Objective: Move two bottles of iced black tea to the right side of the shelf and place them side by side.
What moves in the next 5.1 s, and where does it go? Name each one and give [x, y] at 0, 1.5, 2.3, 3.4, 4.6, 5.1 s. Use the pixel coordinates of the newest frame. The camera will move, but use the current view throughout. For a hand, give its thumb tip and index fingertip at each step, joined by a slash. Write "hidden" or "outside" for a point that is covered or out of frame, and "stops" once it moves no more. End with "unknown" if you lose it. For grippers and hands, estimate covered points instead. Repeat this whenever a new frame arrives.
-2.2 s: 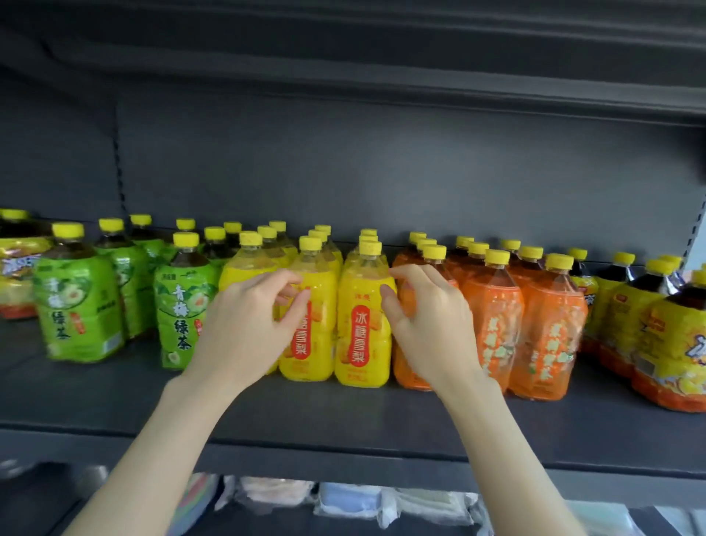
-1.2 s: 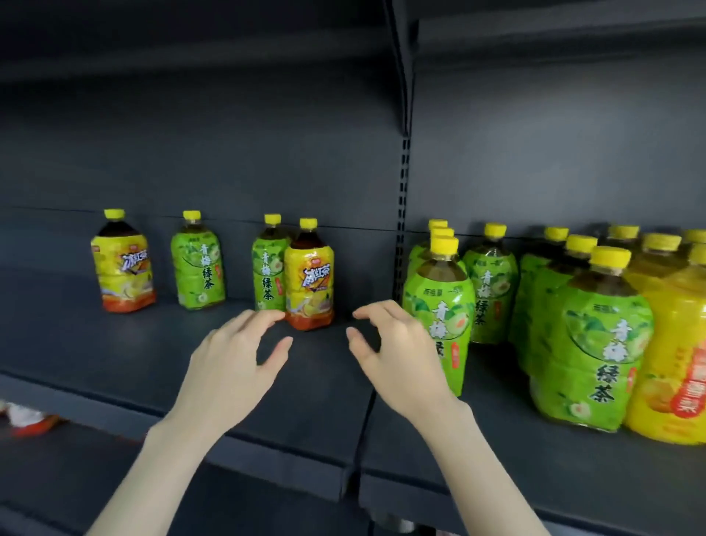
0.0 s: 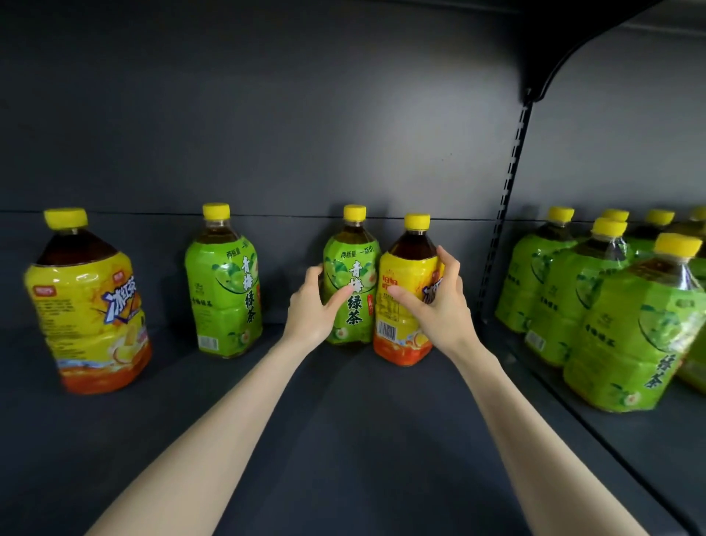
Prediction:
iced black tea bottle with yellow label: [88, 309] [167, 397] outside outside outside outside
iced black tea bottle with yellow label: [407, 296] [326, 363] outside outside outside outside
left hand: [354, 284]/[329, 266] [190, 393]/[150, 329] [705, 528]/[588, 449] outside outside outside
right hand: [388, 287]/[434, 247] [277, 357]/[359, 285] outside outside outside outside

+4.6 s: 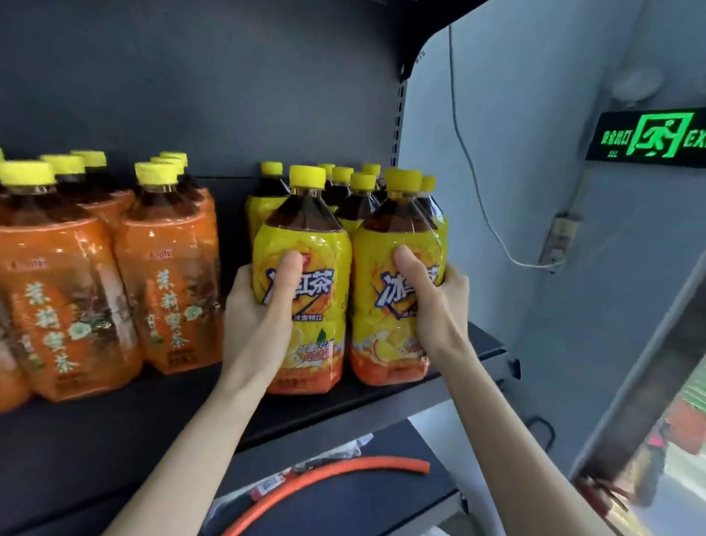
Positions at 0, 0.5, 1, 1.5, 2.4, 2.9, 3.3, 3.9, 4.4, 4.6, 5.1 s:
iced black tea bottle with yellow label: [302, 290] [319, 293] [298, 273] [285, 252] [278, 185] stops
iced black tea bottle with yellow label: [397, 287] [392, 290] [387, 287] [381, 286] [378, 287] [323, 295] [293, 281] [291, 270] [290, 268] [292, 269] [309, 254]
left hand: [290, 258]/[290, 256] [314, 271]/[296, 260] [294, 251]/[264, 242] [281, 237]/[251, 231] [292, 261]/[281, 250] [336, 269]/[283, 245] [317, 258]/[271, 238] [301, 248]/[265, 226] [307, 250]/[269, 233] [308, 258]/[262, 236] outside
right hand: [394, 254]/[388, 254] [410, 265]/[398, 260] [396, 259]/[413, 249] [398, 259]/[398, 246] [396, 260]/[406, 242] [371, 261]/[348, 270] [355, 240]/[374, 196] [353, 242]/[375, 197] [351, 245]/[376, 195] [358, 244]/[377, 197] [196, 252]/[204, 229]

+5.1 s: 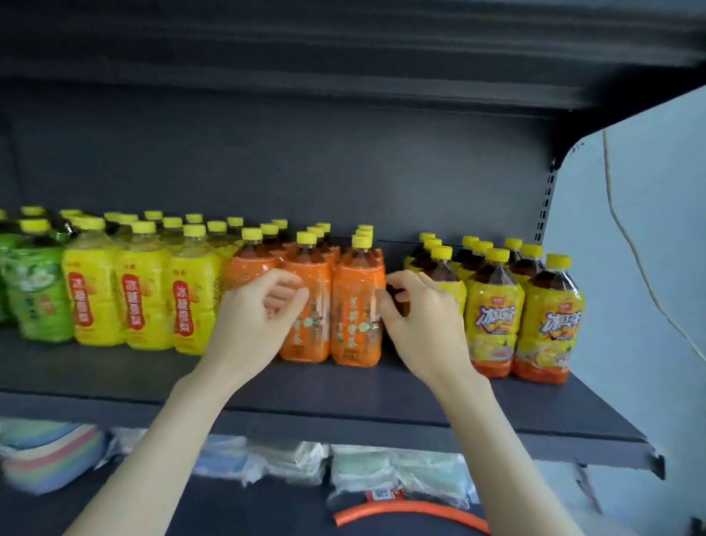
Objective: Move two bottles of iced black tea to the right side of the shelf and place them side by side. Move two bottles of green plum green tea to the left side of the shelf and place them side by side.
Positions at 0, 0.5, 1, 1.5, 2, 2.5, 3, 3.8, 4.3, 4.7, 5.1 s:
left hand: [306, 289]/[306, 284] outside outside outside outside outside outside outside outside outside outside
right hand: [380, 286]/[384, 275] [29, 329]/[60, 320] outside outside outside outside outside outside outside outside outside/[20, 267]

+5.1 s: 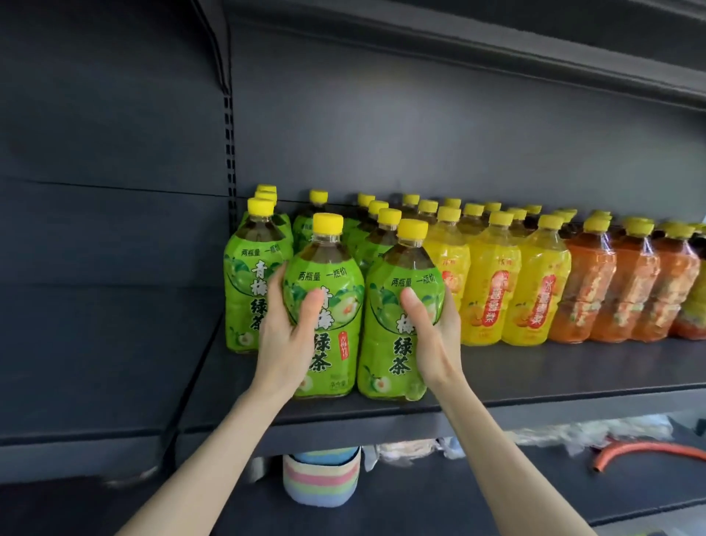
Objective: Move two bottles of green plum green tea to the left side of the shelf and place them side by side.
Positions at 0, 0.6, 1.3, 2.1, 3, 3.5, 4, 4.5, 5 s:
green plum green tea bottle: [323, 314] [336, 311] [329, 287] [328, 202] stops
green plum green tea bottle: [402, 317] [402, 318] [402, 317] [398, 317] [332, 298] [329, 287] stops
left hand: [321, 282]/[290, 254] [349, 322]/[324, 251] [334, 301]/[314, 243] [331, 278]/[315, 246] [346, 309]/[317, 246] [338, 303]/[312, 247] [328, 300]/[310, 244] [326, 302]/[309, 247] [325, 309]/[305, 250]
right hand: [403, 291]/[438, 269] [411, 293]/[437, 269] [407, 292]/[438, 266] [403, 295]/[425, 275] [370, 288]/[389, 243] [380, 295]/[392, 245] [380, 296]/[393, 245] [377, 301]/[388, 249] [379, 303]/[386, 251]

